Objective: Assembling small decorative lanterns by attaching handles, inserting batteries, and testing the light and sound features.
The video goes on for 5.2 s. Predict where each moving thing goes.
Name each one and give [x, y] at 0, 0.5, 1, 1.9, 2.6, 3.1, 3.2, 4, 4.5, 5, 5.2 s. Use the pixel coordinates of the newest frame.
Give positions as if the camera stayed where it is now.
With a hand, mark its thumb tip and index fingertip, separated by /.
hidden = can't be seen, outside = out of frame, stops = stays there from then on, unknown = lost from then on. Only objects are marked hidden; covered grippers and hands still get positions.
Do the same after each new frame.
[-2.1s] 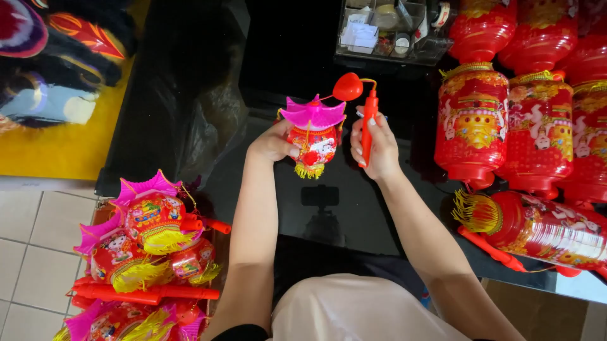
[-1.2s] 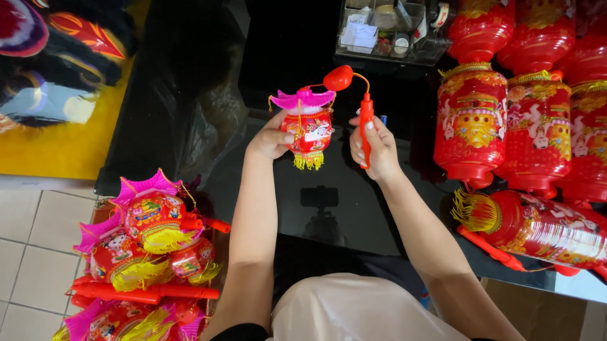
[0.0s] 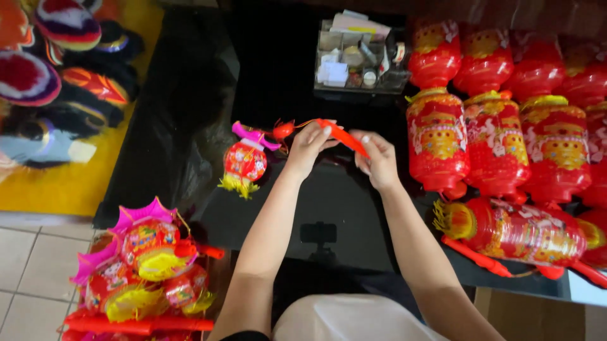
red plastic lantern handle tube: [349, 141] [340, 144] [339, 143] [335, 148] [347, 135] [311, 140] [316, 146] [324, 158] [325, 162] [322, 157] [322, 157]
left hand: [331, 128]/[336, 123] [314, 124]/[317, 125] [311, 124]/[314, 123] [314, 126]/[308, 128] [300, 120]/[300, 124] [314, 126]/[307, 127] [324, 132]/[316, 133] [338, 152]/[326, 148] [340, 159]/[328, 153] [335, 150]/[322, 147] [334, 149]/[322, 147]
right hand: [365, 137]/[354, 135] [344, 155]/[346, 144] [348, 151]/[345, 160] [340, 154]/[338, 148] [350, 147]/[354, 137] [338, 148]/[342, 131] [335, 149]/[338, 137] [364, 135]/[368, 134] [352, 143]/[354, 140] [350, 149]/[358, 136] [354, 148]/[355, 142]

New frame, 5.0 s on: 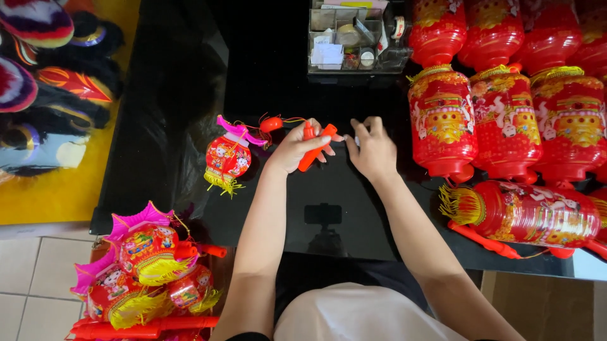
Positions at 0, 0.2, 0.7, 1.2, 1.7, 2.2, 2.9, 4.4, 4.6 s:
red plastic lantern handle tube: [318, 148] [318, 148] [319, 149] [319, 150] [318, 158] [326, 131] [329, 135] [331, 130] [336, 134]
blue and white AA battery: hidden hidden [362, 131] [350, 134] [349, 137] [323, 110] hidden hidden hidden
left hand: [331, 140]/[317, 137] [330, 139]/[317, 137] [332, 141]/[318, 139] [334, 145]/[321, 140] [336, 155]/[323, 148] [332, 120]/[320, 126] [307, 113]/[309, 107] [320, 119]/[319, 101] [323, 116]/[319, 104]
right hand: [348, 136]/[355, 122] [352, 135]/[352, 128] [366, 119]/[356, 113] [346, 138]/[348, 127] [352, 138]/[363, 119] [324, 151]/[337, 117] [330, 143]/[330, 135] [338, 135]/[335, 135] [331, 140]/[339, 133]

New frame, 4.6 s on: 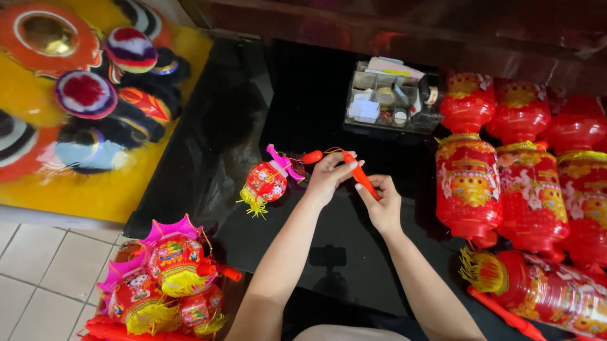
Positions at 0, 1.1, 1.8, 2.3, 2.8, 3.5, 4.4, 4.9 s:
left hand: [357, 163]/[354, 151] [360, 168]/[362, 152] [360, 166]/[361, 154] [361, 168]/[361, 156] [361, 167]/[361, 155] [362, 168]/[362, 157] [361, 168]/[361, 166] [361, 169]/[364, 165]
right hand: [360, 186]/[368, 181] [368, 183]/[359, 181] [368, 182]/[361, 180] [365, 183]/[360, 181] [365, 183]/[360, 182] [367, 182]/[361, 180] [367, 183]/[359, 183] [371, 179]/[356, 189]

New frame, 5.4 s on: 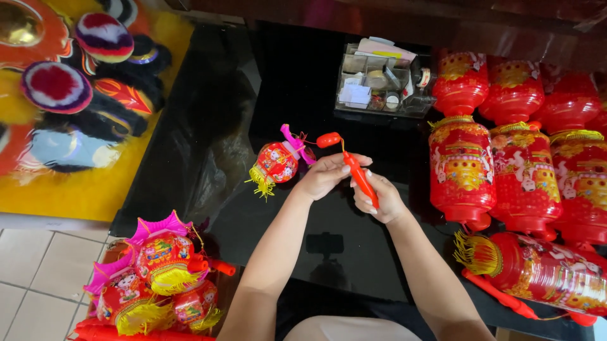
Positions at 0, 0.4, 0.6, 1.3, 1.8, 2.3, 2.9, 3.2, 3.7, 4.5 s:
small red lantern with pink roof and yellow tassel: [278, 162] [279, 161] [281, 160] [298, 159] [326, 162] [334, 164] [331, 176] [330, 176] [332, 179] [333, 170]
red plastic lantern handle tube: [364, 184] [365, 181] [366, 181] [373, 184] [378, 165] [375, 163] [379, 173] [372, 182] [366, 188] [363, 180]
left hand: [351, 167]/[365, 156] [358, 164]/[355, 159] [356, 161]/[359, 157] [322, 182]/[321, 173] [336, 161]/[322, 150] [315, 153]/[334, 156] [317, 168]/[328, 158] [316, 169]/[330, 159] [319, 174]/[334, 164] [332, 184]/[342, 158]
right hand: [367, 170]/[353, 183] [367, 164]/[353, 176] [369, 163]/[353, 176] [377, 171]/[352, 181] [383, 154]/[366, 162] [379, 154]/[364, 160] [383, 157]/[367, 161] [373, 163]/[358, 168] [367, 168]/[352, 170] [369, 163]/[358, 162]

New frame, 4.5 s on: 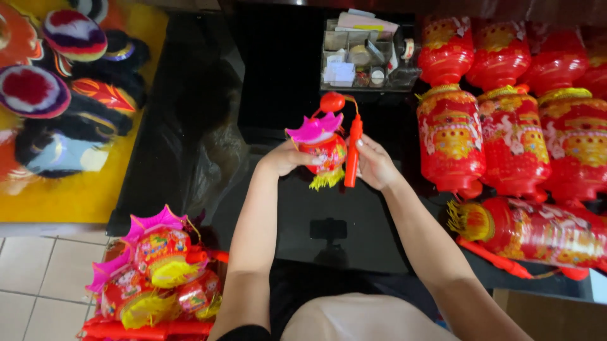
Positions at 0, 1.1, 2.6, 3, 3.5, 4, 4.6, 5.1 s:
small red lantern with pink roof and yellow tassel: [322, 152] [309, 176] [272, 164] stops
red plastic lantern handle tube: [353, 158] [376, 184] [361, 154] [365, 152] [370, 152] [370, 150] [369, 155] [352, 162]
left hand: [321, 165]/[329, 138] [328, 193]/[310, 159] [347, 137]/[350, 127] [341, 134]/[345, 125] [340, 134]/[343, 125] [338, 131]/[341, 123] [342, 133]/[346, 126] [329, 123]/[338, 127]
right hand: [357, 141]/[346, 140] [380, 168]/[363, 162] [367, 163]/[363, 156] [374, 160]/[371, 167] [377, 160]/[379, 160] [373, 157]/[379, 152] [368, 163]/[372, 151] [357, 168]/[354, 166]

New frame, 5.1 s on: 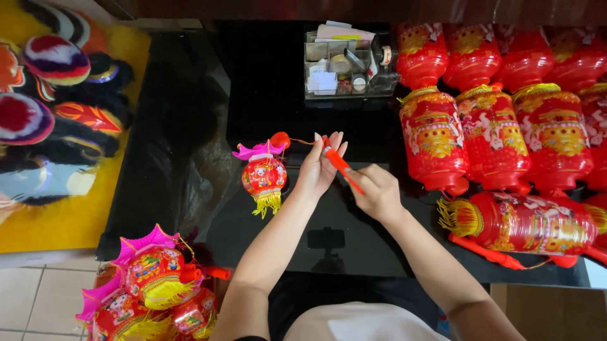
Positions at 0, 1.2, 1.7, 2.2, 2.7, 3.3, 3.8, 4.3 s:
small red lantern with pink roof and yellow tassel: [264, 176] [264, 176] [261, 176] [252, 185] stops
red plastic lantern handle tube: [344, 170] [331, 154] [344, 152] [359, 144] [347, 167] stops
blue and white AA battery: hidden [319, 166] [333, 144] [347, 121] stops
left hand: [319, 134]/[328, 137] [318, 137]/[325, 139] [307, 133]/[317, 136] [304, 131]/[313, 130] [326, 139]/[332, 137] [331, 144]/[332, 133] stops
right hand: [350, 176]/[347, 174] [322, 168]/[333, 147] [341, 158]/[341, 142] [352, 146]/[356, 136] [347, 171]/[345, 168] [354, 170]/[358, 162] [350, 172]/[356, 160] [353, 169]/[350, 162]

